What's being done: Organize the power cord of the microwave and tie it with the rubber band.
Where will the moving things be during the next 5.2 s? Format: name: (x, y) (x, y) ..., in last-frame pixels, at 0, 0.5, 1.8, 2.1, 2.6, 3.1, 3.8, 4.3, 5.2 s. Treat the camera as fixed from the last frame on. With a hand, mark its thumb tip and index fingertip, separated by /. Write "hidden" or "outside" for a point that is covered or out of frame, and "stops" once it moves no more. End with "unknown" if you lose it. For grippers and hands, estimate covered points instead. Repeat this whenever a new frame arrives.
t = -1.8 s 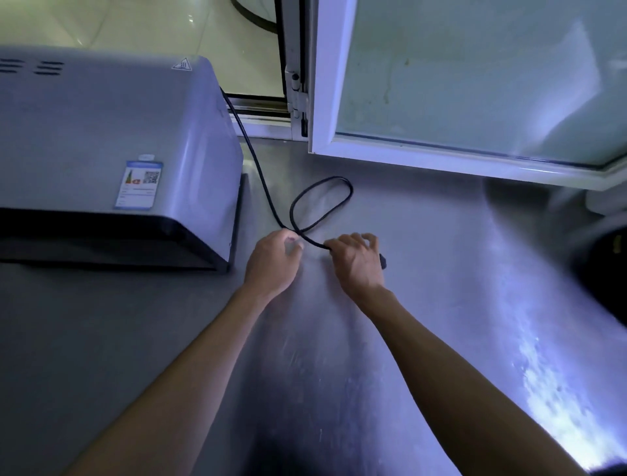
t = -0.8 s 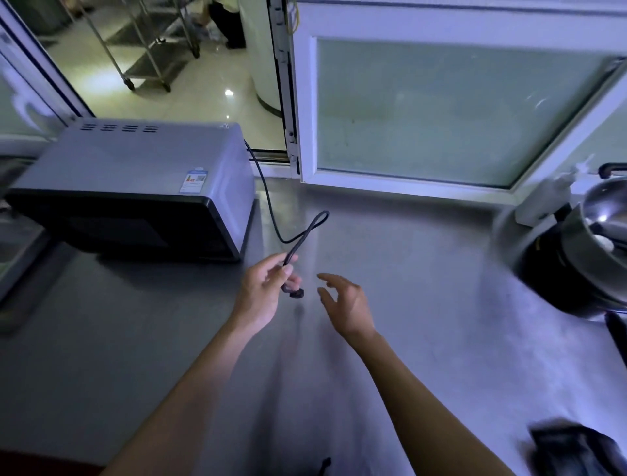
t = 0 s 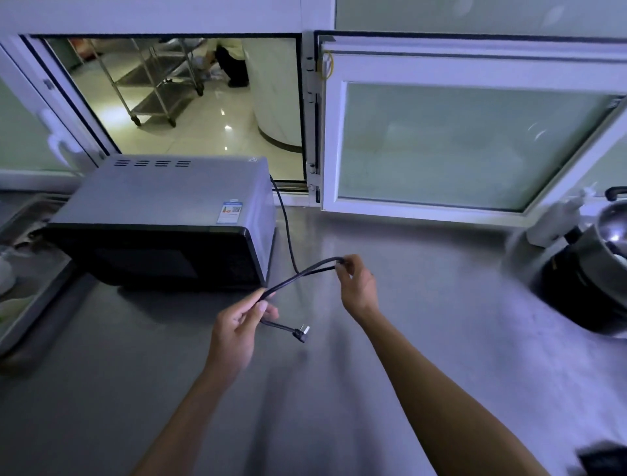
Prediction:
black microwave power cord: (299, 273) (299, 240) (347, 214) (347, 213) (326, 210) (307, 212) (310, 204) (319, 200) (311, 181)
left hand: (262, 303)/(270, 290) (265, 260)/(272, 265) (307, 228)/(307, 226) (300, 216)/(301, 217) (297, 208)/(292, 208) (294, 210)/(291, 212) (301, 207)/(306, 203) (317, 225)/(318, 187) (307, 190)/(305, 206)
right hand: (340, 266)/(339, 265) (352, 237)/(344, 243) (414, 198)/(401, 195) (417, 209)/(406, 208) (374, 231)/(378, 226) (310, 220)/(320, 207) (328, 214)/(327, 216) (343, 189)/(337, 195) (334, 166)/(327, 175)

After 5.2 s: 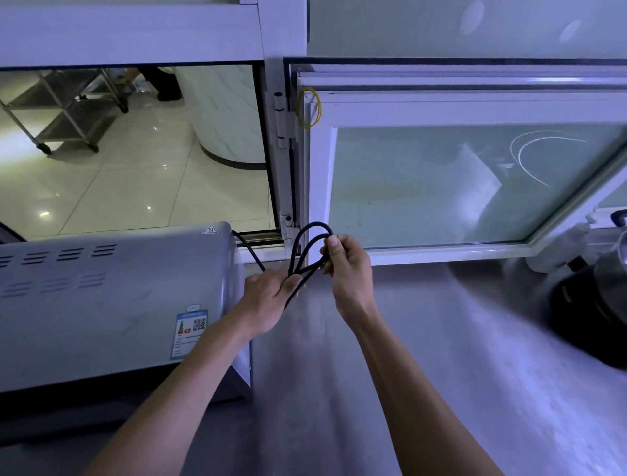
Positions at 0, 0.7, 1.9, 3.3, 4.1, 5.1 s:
black microwave power cord: (302, 260) (306, 264) (310, 279) (309, 274) (281, 218) (259, 175)
left hand: (297, 273)/(297, 294) (298, 282)/(288, 301) (300, 288)/(290, 302) (293, 289)/(285, 300) (271, 246)/(277, 257) (260, 204)/(260, 227)
right hand: (332, 238)/(323, 250) (326, 253)/(323, 228) (341, 267)/(332, 269) (337, 249)/(329, 254) (325, 172)/(326, 164) (315, 103)/(304, 115)

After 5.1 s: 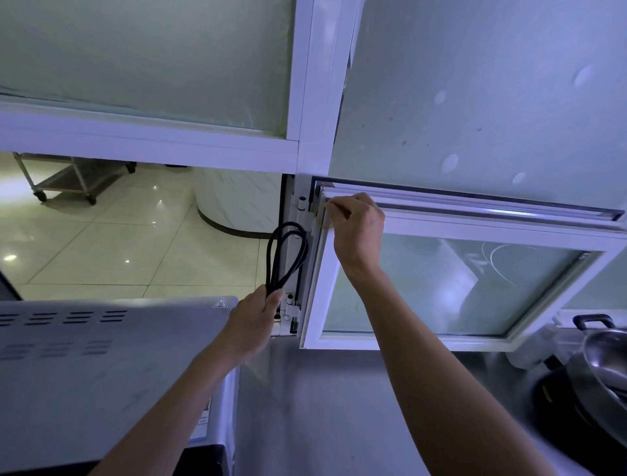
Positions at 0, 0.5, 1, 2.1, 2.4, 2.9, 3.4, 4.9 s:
black microwave power cord: (282, 263) (286, 279) (300, 313) (307, 332) (305, 336) (311, 344) (316, 350) (311, 326)
yellow rubber band: (324, 213) (336, 266) (363, 326) (358, 343) (354, 342) (345, 332) (329, 334) (297, 339)
left hand: (279, 288)/(277, 309) (282, 303)/(279, 323) (293, 337)/(284, 355) (297, 354)/(287, 371) (294, 359)/(288, 364) (295, 363)/(298, 369) (296, 367)/(294, 369) (293, 346)/(287, 357)
right hand: (336, 213)/(327, 221) (347, 254)/(344, 261) (364, 322)/(361, 336) (365, 343)/(358, 322) (353, 351)/(354, 328) (336, 343)/(348, 315) (323, 342)/(333, 326) (292, 338)/(302, 345)

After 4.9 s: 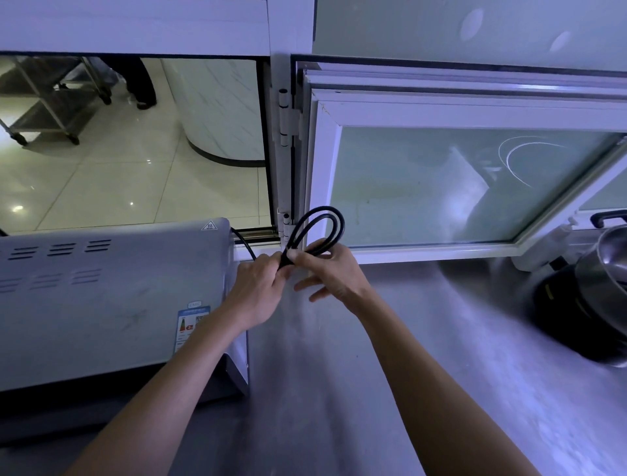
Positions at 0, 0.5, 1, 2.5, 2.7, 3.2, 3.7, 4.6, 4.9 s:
black microwave power cord: (306, 240) (293, 235) (294, 238) (318, 257) (317, 255) (311, 252) (318, 257) (322, 291) (322, 282)
yellow rubber band: (292, 254) (296, 268) (299, 285) (337, 282) (331, 284) (328, 276) (333, 284) (341, 301) (331, 290)
left hand: (289, 262)/(284, 273) (282, 260)/(269, 278) (286, 261)/(272, 281) (300, 272)/(296, 276) (297, 272)/(295, 276) (295, 268)/(290, 280) (299, 273)/(294, 281) (305, 290)/(302, 291) (309, 282)/(301, 288)
right hand: (284, 252)/(298, 260) (332, 287)/(313, 289) (314, 324)/(305, 306) (369, 253)/(345, 258) (367, 259)/(353, 276) (365, 266)/(342, 264) (364, 267)/(341, 270) (353, 267)/(345, 283) (340, 259)/(340, 272)

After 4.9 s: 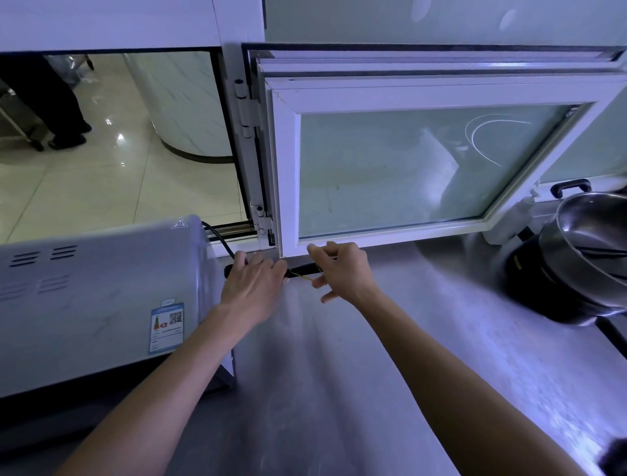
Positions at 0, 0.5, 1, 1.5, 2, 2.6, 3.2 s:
black microwave power cord: (295, 270) (289, 267) (289, 274) (296, 269) (298, 270) (283, 285) (277, 279)
yellow rubber band: (304, 276) (295, 270) (295, 274) (300, 270) (301, 271) (280, 285) hidden
left hand: (283, 271)/(276, 277) (273, 281)/(274, 277) (276, 279)/(277, 277) (285, 273)/(285, 273) (292, 275)/(290, 275) (273, 295)/(277, 284) (278, 299)/(274, 280)
right hand: (310, 245)/(312, 259) (300, 255)/(299, 275) (304, 266)/(300, 279) (314, 267)/(309, 272) (309, 267)/(311, 274) (306, 294)/(300, 298) (307, 294)/(297, 285)

